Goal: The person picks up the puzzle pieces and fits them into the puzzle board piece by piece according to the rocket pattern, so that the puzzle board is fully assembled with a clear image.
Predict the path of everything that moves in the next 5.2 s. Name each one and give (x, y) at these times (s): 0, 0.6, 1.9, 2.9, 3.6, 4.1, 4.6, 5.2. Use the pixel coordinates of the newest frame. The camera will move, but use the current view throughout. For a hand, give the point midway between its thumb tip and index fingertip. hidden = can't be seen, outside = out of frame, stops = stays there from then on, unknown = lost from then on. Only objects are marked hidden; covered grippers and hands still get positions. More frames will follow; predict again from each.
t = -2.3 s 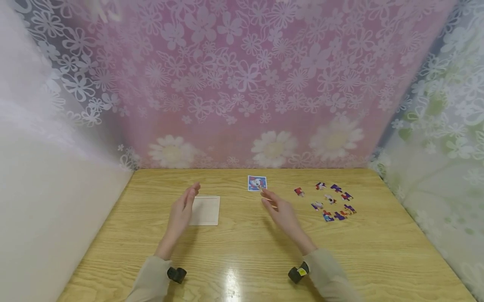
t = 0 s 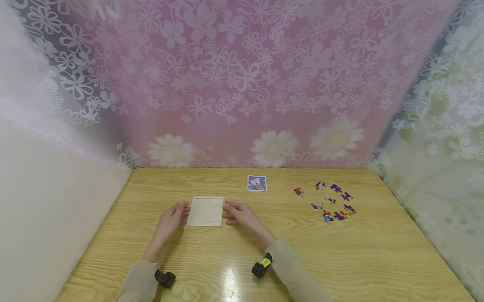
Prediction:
square wooden puzzle board: (206, 211) (210, 212) (223, 212) (234, 213) (241, 214) (248, 214) (253, 215) (256, 217)
left hand: (192, 202) (196, 202) (209, 203) (220, 204) (228, 204) (233, 205) (239, 206) (242, 209)
right hand: (230, 204) (235, 206) (249, 204) (259, 204) (268, 205) (274, 205) (279, 205) (283, 208)

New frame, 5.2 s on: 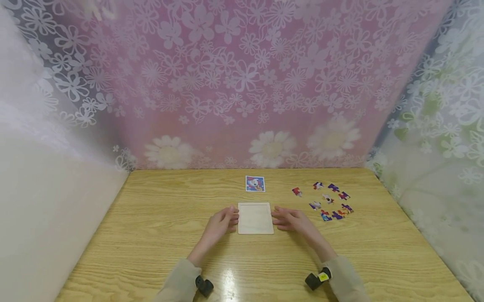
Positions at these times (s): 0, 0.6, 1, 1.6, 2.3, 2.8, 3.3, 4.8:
left hand: (241, 210) (241, 211) (237, 209) (244, 218) (248, 228) stops
right hand: (282, 208) (282, 210) (286, 208) (293, 198) (303, 181) (300, 185) (300, 190) (295, 184)

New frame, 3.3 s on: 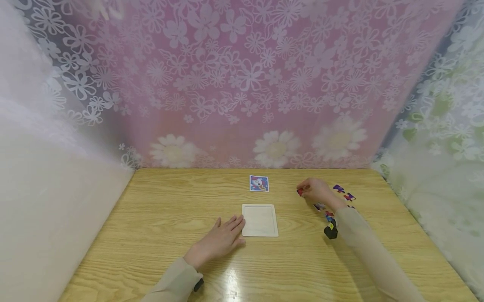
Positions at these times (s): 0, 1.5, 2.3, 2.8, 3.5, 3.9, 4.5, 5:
red corner puzzle piece: (301, 191) (296, 187) (279, 192) (269, 197) (254, 206) (251, 209) stops
right hand: (304, 191) (300, 184) (282, 189) (272, 193) (257, 205) (253, 209) (253, 209) (253, 202)

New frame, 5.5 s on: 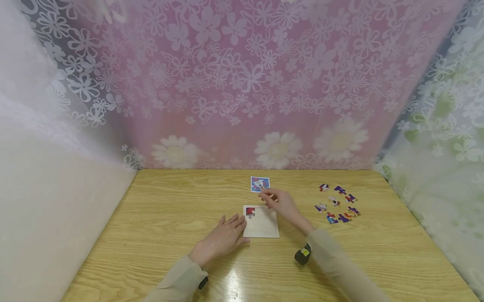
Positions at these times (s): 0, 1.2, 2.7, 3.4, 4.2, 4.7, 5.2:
purple, red and white puzzle piece: (324, 188) (324, 188) (322, 187) (315, 183) (300, 184) (286, 189) (273, 196)
right hand: (265, 195) (324, 180) (325, 188) (322, 180) (306, 181) (292, 185) (280, 193)

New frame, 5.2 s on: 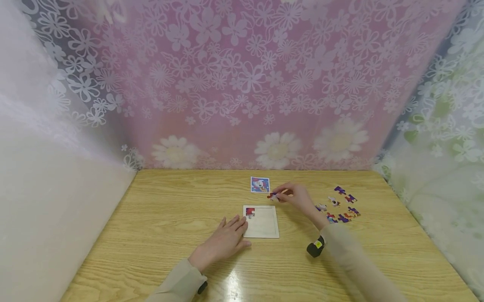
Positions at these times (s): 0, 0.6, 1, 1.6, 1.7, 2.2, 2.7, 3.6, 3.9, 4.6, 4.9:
purple, red and white puzzle piece: (273, 196) (261, 210) stops
right hand: (279, 194) (268, 206) (265, 208) (262, 211) (262, 211) (261, 212) (260, 211) (291, 188) (313, 180) (341, 183) (342, 187)

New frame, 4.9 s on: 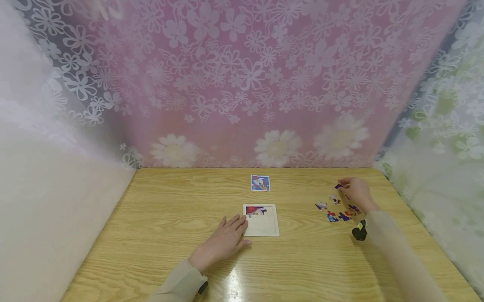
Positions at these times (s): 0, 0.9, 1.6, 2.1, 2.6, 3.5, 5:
dark purple corner puzzle piece: (340, 187) (338, 184) (329, 183) (313, 184) (295, 192) (270, 208) (269, 211)
right hand: (343, 185) (341, 180) (334, 177) (318, 179) (300, 187) (276, 205) (271, 209)

